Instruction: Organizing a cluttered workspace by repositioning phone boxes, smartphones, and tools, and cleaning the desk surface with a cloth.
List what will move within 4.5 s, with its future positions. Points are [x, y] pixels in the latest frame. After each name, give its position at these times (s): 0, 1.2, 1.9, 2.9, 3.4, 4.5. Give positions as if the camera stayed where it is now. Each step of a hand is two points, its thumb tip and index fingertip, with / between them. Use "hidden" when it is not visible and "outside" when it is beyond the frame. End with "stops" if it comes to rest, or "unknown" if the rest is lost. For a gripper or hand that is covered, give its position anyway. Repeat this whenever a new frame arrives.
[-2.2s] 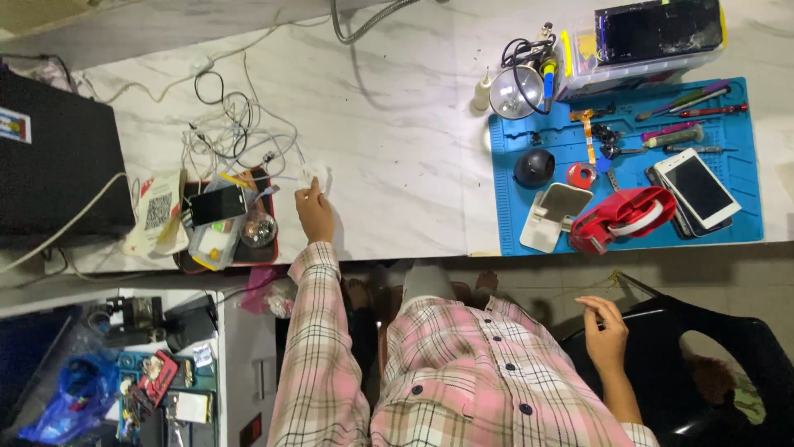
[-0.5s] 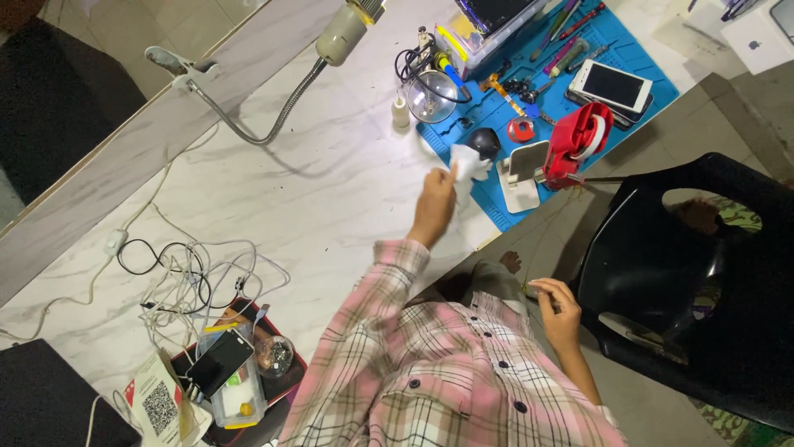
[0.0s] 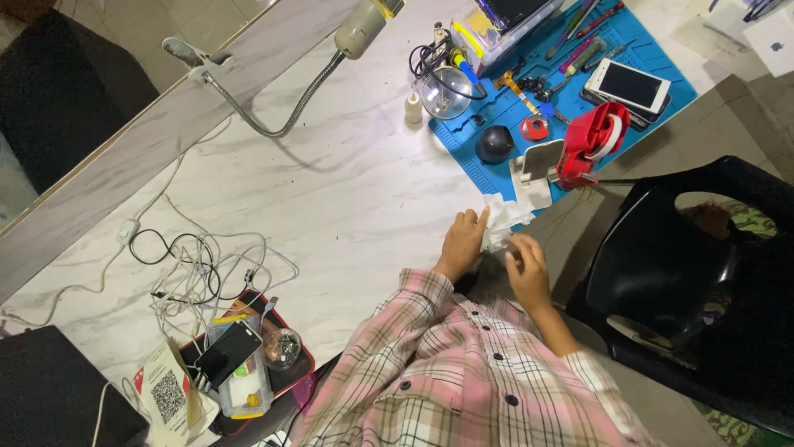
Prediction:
white wiping cloth: [504, 219] [463, 232] [452, 239] [355, 207] [449, 215] [353, 218]
tangled bundle of white and black cables: [202, 273] [202, 273] [202, 273] [202, 273] [202, 273] [183, 270]
left hand: [477, 228]/[486, 211] [423, 252]/[430, 233] [431, 242]/[426, 225] [349, 335]/[334, 314] [346, 319]/[332, 302] [182, 269]/[178, 264]
right hand: [509, 255]/[506, 240] [492, 240]/[485, 232] [479, 246]/[472, 229] [367, 199]/[364, 200] [464, 210]/[452, 199] [371, 219]/[364, 209]

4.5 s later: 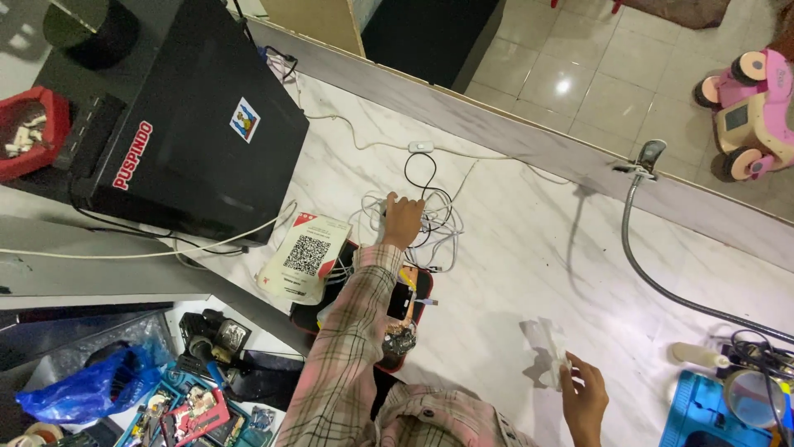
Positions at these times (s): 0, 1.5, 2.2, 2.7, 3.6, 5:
white wiping cloth: [551, 348] [401, 202] [367, 177] [344, 160] [463, 249] [435, 216]
tangled bundle of white and black cables: [416, 217] [369, 205] [341, 217] [318, 233] [325, 235] [319, 218]
left hand: [416, 216]/[417, 210] [363, 226]/[359, 227] [360, 226]/[362, 226] [325, 255]/[333, 250] [332, 256]/[335, 260] [323, 199]/[293, 214]
right hand: [565, 370]/[568, 357] [412, 208]/[403, 197] [373, 220]/[351, 213] [367, 180]/[348, 165] [475, 250]/[468, 260] [446, 252]/[438, 227]

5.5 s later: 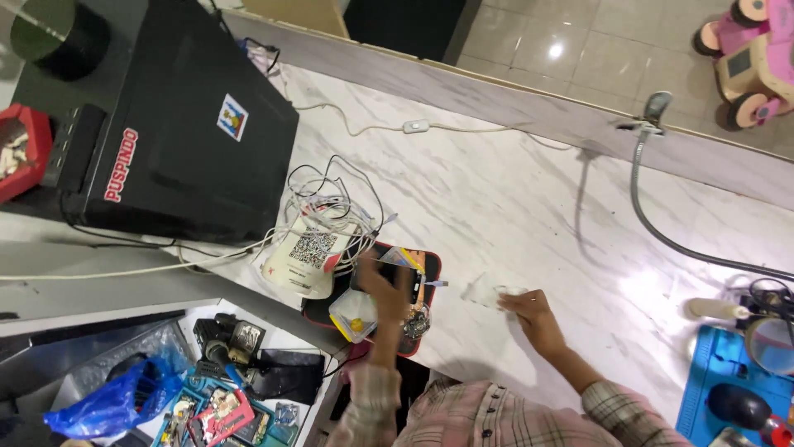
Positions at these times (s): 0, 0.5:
white wiping cloth: [488, 292] [507, 269]
left hand: [405, 265]/[366, 263] [443, 236]/[440, 229]
right hand: [512, 308]/[497, 304] [517, 290]/[511, 268]

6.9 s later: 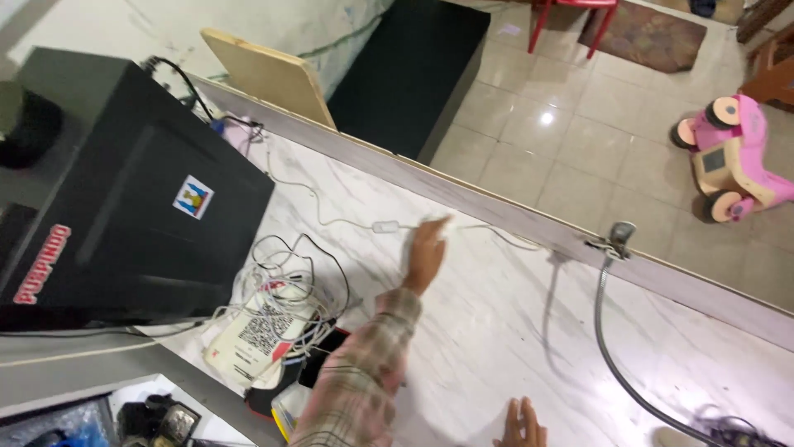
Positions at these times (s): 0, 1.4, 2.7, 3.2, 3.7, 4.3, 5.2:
white wiping cloth: [448, 225] [492, 248] [514, 341] [541, 368] outside outside outside
left hand: [441, 240]/[451, 216] [490, 263]/[501, 249] [503, 343]/[524, 330] [526, 370]/[554, 361] outside outside outside
right hand: [496, 439]/[512, 400] [495, 441]/[515, 402] outside outside outside outside outside

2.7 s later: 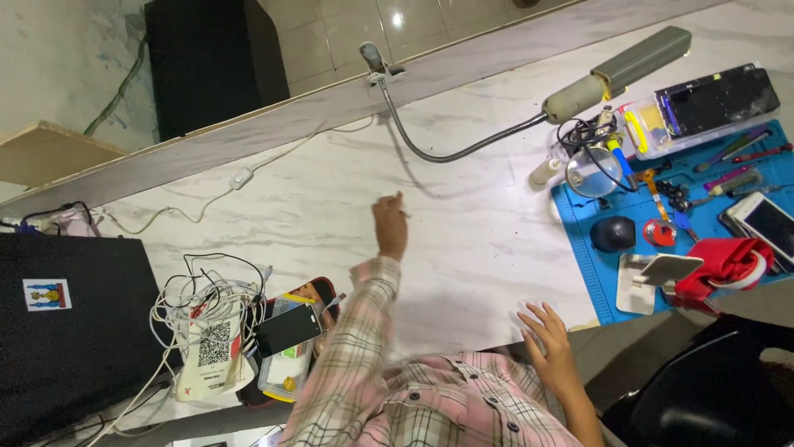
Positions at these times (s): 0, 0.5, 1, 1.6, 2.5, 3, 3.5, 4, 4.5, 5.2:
white wiping cloth: [402, 202] [432, 205] [532, 283] [592, 341] [481, 322] [387, 321] [583, 326] [545, 291] [558, 266] [449, 336]
left hand: [396, 210]/[401, 189] [424, 216]/[435, 192] [515, 290]/[540, 267] [574, 341]/[601, 333] [476, 334]/[478, 311] [398, 318]/[372, 306] [570, 332]/[589, 326] [543, 301]/[558, 281] [561, 274]/[566, 255] [451, 347]/[451, 322]
right hand: [525, 335]/[517, 315] [577, 370]/[568, 349] [681, 411]/[667, 388] [691, 425]/[674, 402] [691, 418]/[671, 396] [645, 399]/[622, 381] [647, 395]/[624, 376] [691, 419]/[672, 397] [711, 425]/[691, 401] [641, 382]/[622, 368]

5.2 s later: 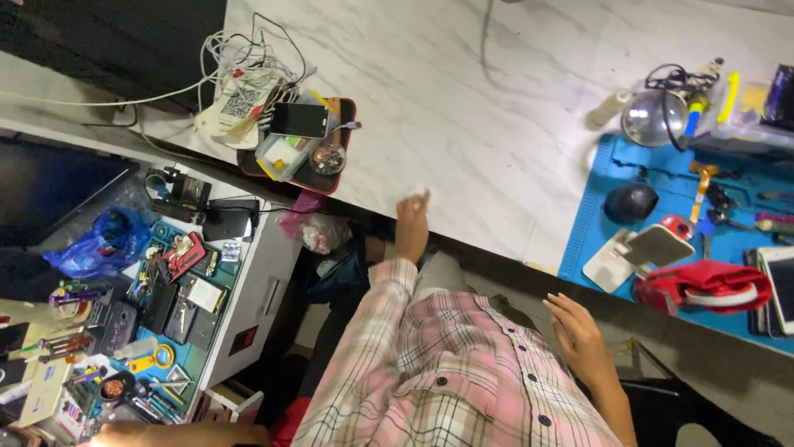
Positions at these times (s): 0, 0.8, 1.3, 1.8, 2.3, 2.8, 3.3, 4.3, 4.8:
white wiping cloth: [421, 201] [397, 83] [488, 144] [448, 51] outside outside [583, 26] [569, 100] [594, 99]
left hand: [417, 213]/[429, 190] [398, 76]/[405, 93] [474, 150]/[495, 145] [494, 8]/[493, 19] outside outside [575, 38]/[597, 30] [568, 107]/[595, 83] [598, 100]/[617, 80]
right hand: [552, 323]/[544, 303] [463, 266]/[498, 238] [443, 257]/[488, 242] [448, 246]/[490, 239] [452, 250]/[484, 237] [451, 245]/[485, 237] [451, 240]/[483, 234] [449, 237]/[484, 228] [448, 236]/[482, 226]

